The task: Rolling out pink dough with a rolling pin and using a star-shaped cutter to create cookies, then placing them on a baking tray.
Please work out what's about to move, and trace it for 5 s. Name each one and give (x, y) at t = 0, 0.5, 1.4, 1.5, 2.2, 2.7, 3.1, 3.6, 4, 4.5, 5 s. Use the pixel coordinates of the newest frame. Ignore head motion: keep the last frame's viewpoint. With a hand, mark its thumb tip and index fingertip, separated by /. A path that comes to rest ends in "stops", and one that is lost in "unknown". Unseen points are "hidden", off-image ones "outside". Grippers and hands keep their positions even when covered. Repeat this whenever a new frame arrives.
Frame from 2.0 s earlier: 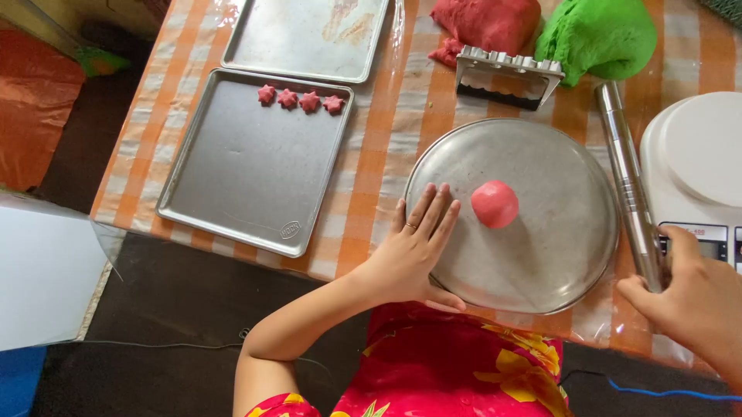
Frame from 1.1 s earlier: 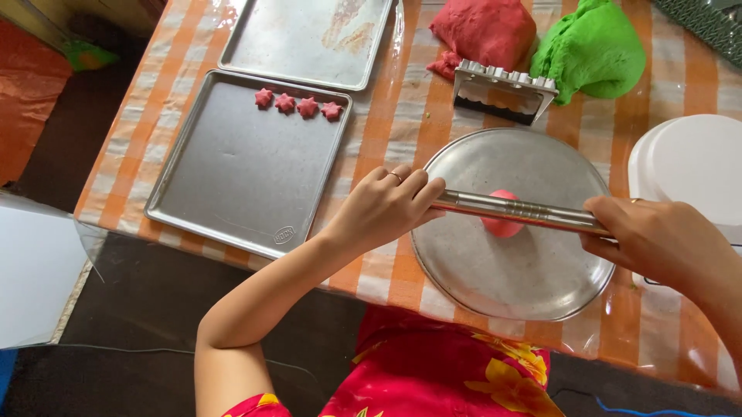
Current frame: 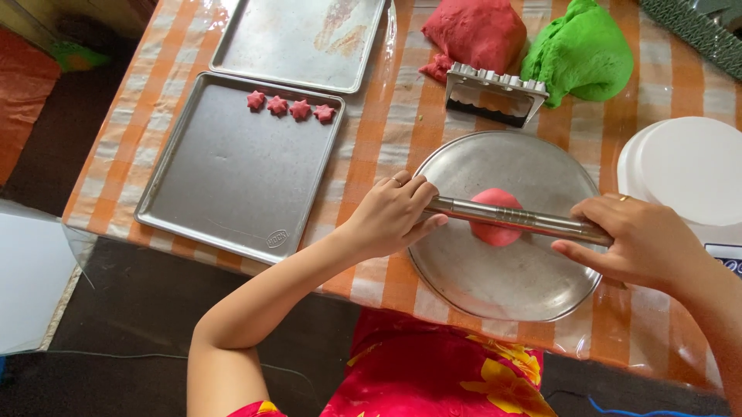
steel rolling pin: (510, 218) (514, 210) (517, 183) (518, 180) (519, 186) (517, 204) (515, 205) (508, 212) (511, 220) (511, 228) (514, 241)
pink dough piece: (496, 217) (499, 214) (495, 204) (495, 204) (493, 199) (494, 202) (497, 205) (501, 203) (501, 206) (494, 211) (491, 213)
left hand: (446, 219)/(427, 201) (446, 184)/(432, 178) (434, 134)/(438, 143) (436, 131)/(438, 139) (456, 167)/(448, 143) (450, 215)/(454, 169) (477, 154)/(469, 109) (475, 177)/(465, 130) (474, 196)/(465, 149) (469, 221)/(462, 170) (461, 260)/(460, 207)
right hand: (560, 248)/(577, 229) (564, 202)/(564, 172) (579, 145)/(591, 153) (581, 140)/(592, 148) (574, 145)/(582, 150) (557, 202)/(557, 176) (554, 168)/(553, 138) (527, 203)/(545, 156) (523, 225)/(546, 177) (523, 242)/(541, 197) (529, 267)/(542, 223)

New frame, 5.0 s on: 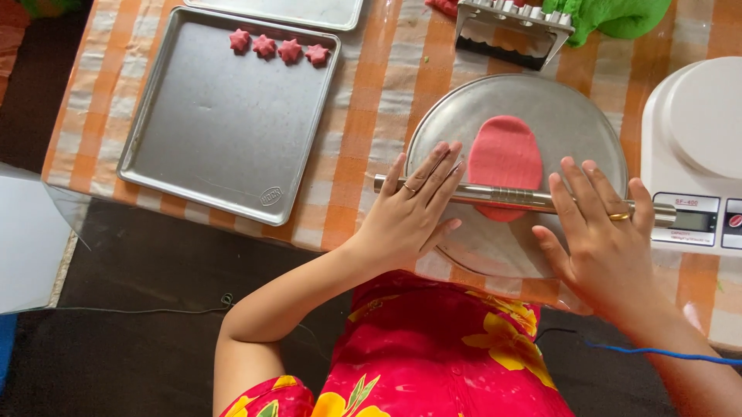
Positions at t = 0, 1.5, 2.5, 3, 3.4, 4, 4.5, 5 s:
steel rolling pin: (522, 199) (515, 180) (524, 126) (525, 115) (524, 124) (518, 140) (518, 148) (513, 155)
pink dough piece: (504, 167) (502, 171) (504, 166) (503, 168) (504, 167) (501, 181) stops
left hand: (464, 219)/(466, 162) (472, 175)/(458, 117) (439, 28)/(451, 23) (445, 6)/outside (438, 33)/(453, 11) (449, 82)/(458, 47) (459, 130)/(458, 90) (454, 176)/(462, 123)
right hand: (535, 226)/(553, 180) (528, 202)/(554, 139) (594, 58)/(603, 83) (596, 27)/(607, 43) (591, 59)/(596, 75) (572, 93)/(578, 96) (560, 111)/(569, 104) (535, 156)/(544, 115)

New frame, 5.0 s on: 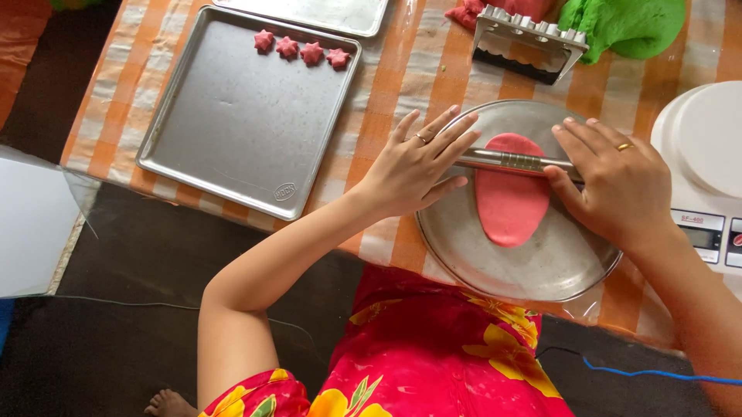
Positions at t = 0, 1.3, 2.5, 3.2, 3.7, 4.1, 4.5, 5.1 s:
steel rolling pin: (527, 164) (526, 187) (525, 213) (531, 160) (536, 138) (534, 132) (534, 148) (521, 197)
left hand: (468, 181)/(479, 131) (483, 157)/(478, 99) (480, 213)/(478, 163) (477, 68)/(483, 70) (484, 23)/(475, 38) (492, 10)/(484, 21) (498, 56)/(502, 40) (483, 207)/(473, 139)
right hand: (548, 167)/(559, 128) (563, 167)/(573, 120) (537, 253)/(552, 181) (580, 111)/(586, 106) (609, 47)/(620, 47) (621, 27)/(631, 26) (601, 71)/(616, 77) (545, 230)/(568, 162)

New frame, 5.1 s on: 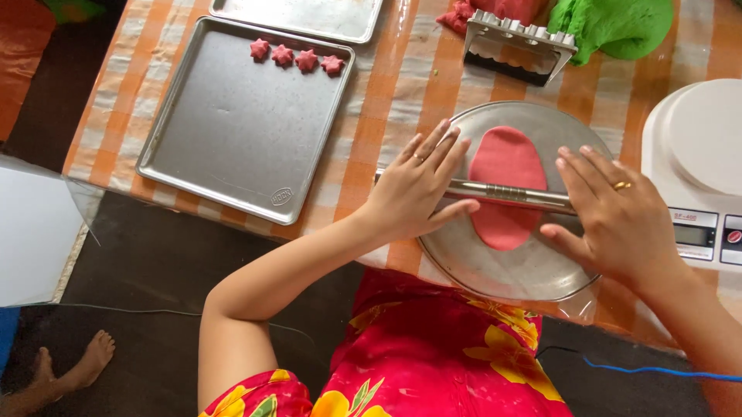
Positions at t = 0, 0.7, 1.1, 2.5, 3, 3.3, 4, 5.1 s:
steel rolling pin: (516, 197) (519, 205) (518, 204) (518, 220) (518, 140) (517, 154) (520, 162) (519, 160)
pink dough piece: (507, 188) (509, 186) (510, 186) (509, 186) (507, 159) (507, 168) (504, 209) (504, 209)
round steel plate: (517, 200) (517, 200) (517, 200) (517, 200) (517, 173) (517, 181) (514, 221) (514, 221)
left hand: (478, 208)/(467, 140) (481, 231)/(469, 157) (483, 237)/(467, 178) (476, 278)/(470, 198) (487, 102)/(469, 75) (478, 121)/(466, 105) (481, 77)/(463, 93) (488, 92)/(476, 91)
right hand: (540, 229)/(562, 161) (541, 258)/(571, 178) (541, 255)/(574, 175) (538, 297)/(573, 225) (556, 132)/(566, 102) (559, 153)/(567, 122) (578, 119)/(586, 131) (566, 124)/(565, 126)

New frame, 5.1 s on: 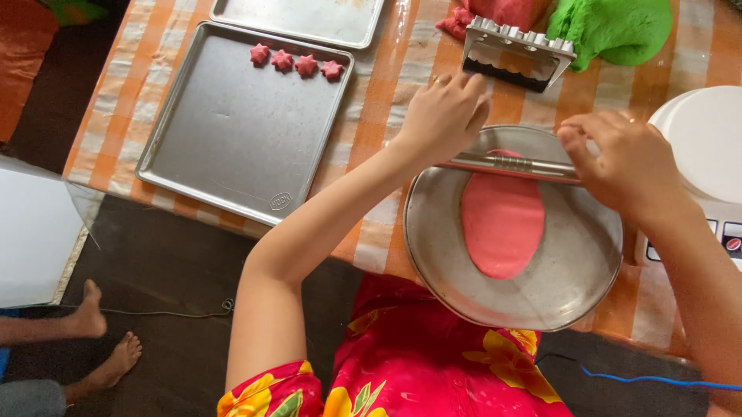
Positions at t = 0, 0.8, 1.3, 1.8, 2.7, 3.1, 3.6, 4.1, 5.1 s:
steel rolling pin: (518, 167) (518, 236) (518, 238) (522, 269) (509, 166) (510, 202) (511, 205) (511, 173) (547, 230)
pink dough piece: (503, 215) (504, 242) (507, 244) (511, 243) (503, 146) (497, 153) (499, 152) (502, 143) (499, 156)
round steel plate: (514, 228) (517, 251) (519, 251) (522, 251) (513, 159) stops
left hand: (487, 99)/(475, 98) (481, 288)/(475, 213) (487, 214)/(473, 158) (485, 294)/(475, 227) (468, 130)/(454, 86) (457, 201)/(453, 151) (466, 203)/(461, 154) (467, 134)/(461, 93) (468, 235)/(460, 190)
right hand: (566, 132)/(564, 133) (540, 299)/(568, 224) (543, 228)/(558, 175) (533, 315)/(569, 241) (546, 152)/(560, 114) (530, 248)/(557, 186) (535, 252)/(561, 178) (533, 188)/(552, 126) (612, 277)/(629, 262)

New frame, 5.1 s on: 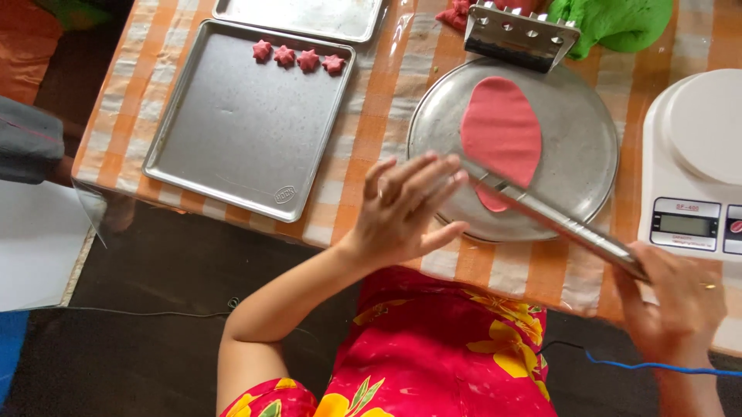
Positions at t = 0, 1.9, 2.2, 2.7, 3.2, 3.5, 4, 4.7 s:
pink dough piece: (501, 141) (521, 176) (524, 178) (525, 174) (525, 180) (533, 185) stops
round steel plate: (512, 148) (531, 174) (531, 176) (532, 172) (532, 177) (541, 179) stops
metal cookie cutter with black handle: (519, 38) (519, 38) (519, 38) (519, 27) (543, 3) (692, 51) (704, 75) (719, 105)
left hand: (472, 222)/(463, 175) (536, 279)/(462, 196) (536, 281)/(464, 200) (519, 280)/(465, 199) (492, 274)/(469, 204) (471, 264)/(484, 141) (458, 258)/(520, 132) (561, 181)/(562, 106)
right hand: (617, 261)/(633, 246) (697, 157)/(711, 139) (524, 92)/(521, 65) (527, 66)/(522, 41) (546, 43)/(550, 19) (701, 30)/(678, 59) unknown

